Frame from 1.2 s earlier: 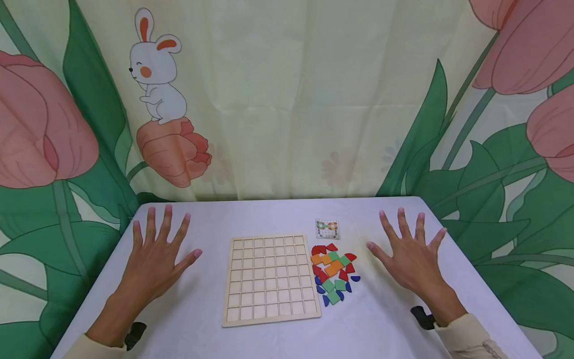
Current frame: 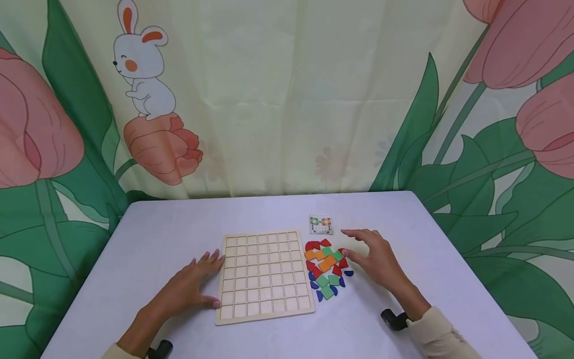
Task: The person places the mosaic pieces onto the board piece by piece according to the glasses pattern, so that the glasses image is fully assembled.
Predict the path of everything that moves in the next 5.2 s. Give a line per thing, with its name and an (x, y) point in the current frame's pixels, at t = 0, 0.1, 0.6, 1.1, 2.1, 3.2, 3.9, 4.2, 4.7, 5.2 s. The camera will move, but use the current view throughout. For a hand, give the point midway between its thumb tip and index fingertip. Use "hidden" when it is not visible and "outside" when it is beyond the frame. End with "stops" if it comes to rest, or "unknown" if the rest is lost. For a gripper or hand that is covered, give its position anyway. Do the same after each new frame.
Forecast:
orange square tile: (329, 260) (329, 260) (329, 260) (329, 260) (329, 259) (295, 251) stops
right hand: (346, 243) (344, 246) (333, 259) (331, 262) (331, 261) (298, 250) (296, 252) (296, 253) (307, 249) (316, 244)

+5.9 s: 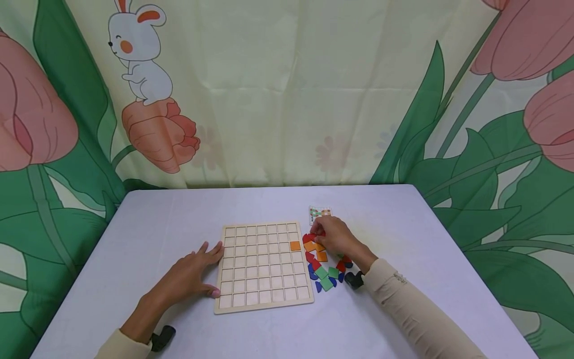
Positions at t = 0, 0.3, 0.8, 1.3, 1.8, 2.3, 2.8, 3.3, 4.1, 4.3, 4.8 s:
red quarter-circle tile: (313, 236) (317, 231) (316, 233) (299, 236) (294, 236) stops
right hand: (315, 237) (315, 238) (313, 237) (302, 237) (296, 236) (296, 237) (300, 236) (311, 242) stops

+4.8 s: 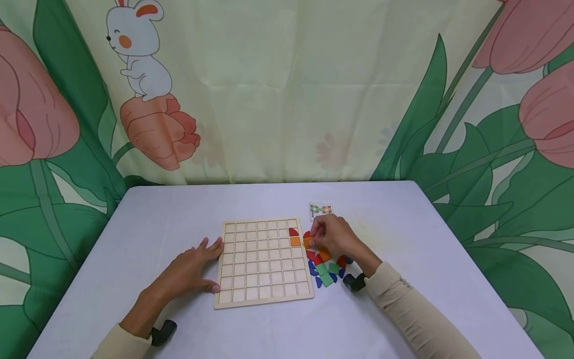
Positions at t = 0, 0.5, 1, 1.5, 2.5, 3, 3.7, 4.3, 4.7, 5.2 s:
orange square tile: (309, 242) (294, 233) (284, 232) stops
red quarter-circle tile: (307, 234) hidden hidden hidden (308, 236) (308, 239) (301, 234) (280, 234) (273, 234) (273, 234)
right hand: (313, 240) (298, 232) (287, 231) (287, 232) (309, 234) (310, 239) (303, 230) (282, 230) (276, 232) (278, 233)

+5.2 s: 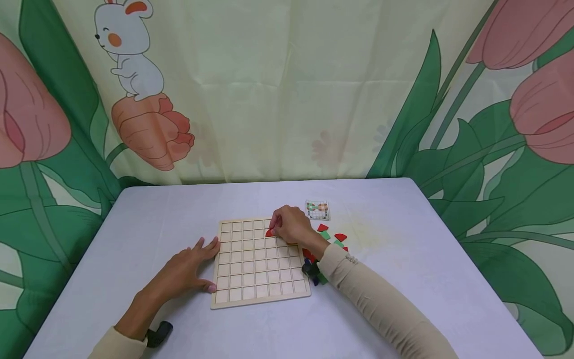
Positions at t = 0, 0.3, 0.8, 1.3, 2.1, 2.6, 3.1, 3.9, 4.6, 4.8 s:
orange square tile: (318, 246) (318, 246) (318, 246) (318, 246) (318, 244) (310, 243) (291, 239) (271, 242) stops
right hand: (274, 232) (277, 231) (298, 227) (314, 241) (321, 245) (313, 241) (294, 239) (274, 239) stops

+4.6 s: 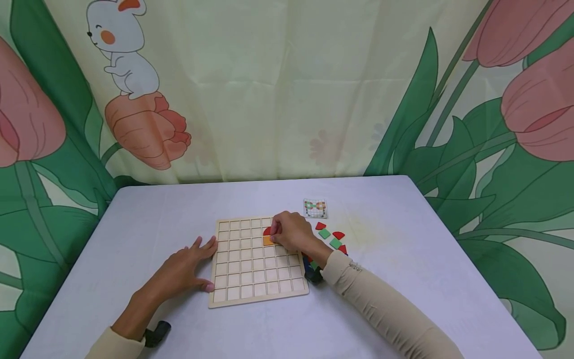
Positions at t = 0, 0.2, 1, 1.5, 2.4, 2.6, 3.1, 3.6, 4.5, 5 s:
red quarter-circle tile: (320, 226) (320, 226) hidden hidden (317, 227) (314, 230) (295, 238) (274, 249) (269, 250) (269, 250)
right hand: (273, 239) (273, 239) (296, 235) (314, 228) (321, 227) (317, 229) (298, 240) (278, 250) (273, 250) (280, 247)

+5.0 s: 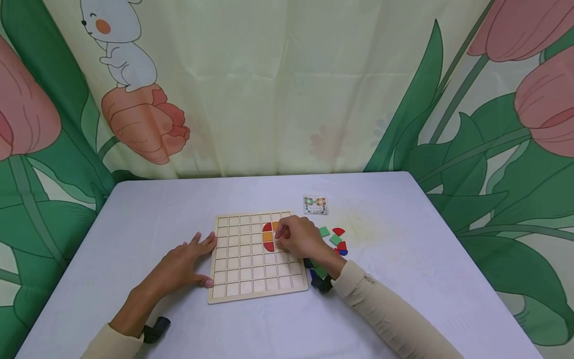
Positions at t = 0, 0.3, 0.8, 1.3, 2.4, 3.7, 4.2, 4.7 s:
orange square tile: (320, 249) (320, 249) (320, 249) (320, 249) (315, 243) (279, 245) stops
right hand: (280, 243) (287, 241) (305, 237) (322, 238) (319, 244) (283, 245) (283, 244) (289, 240)

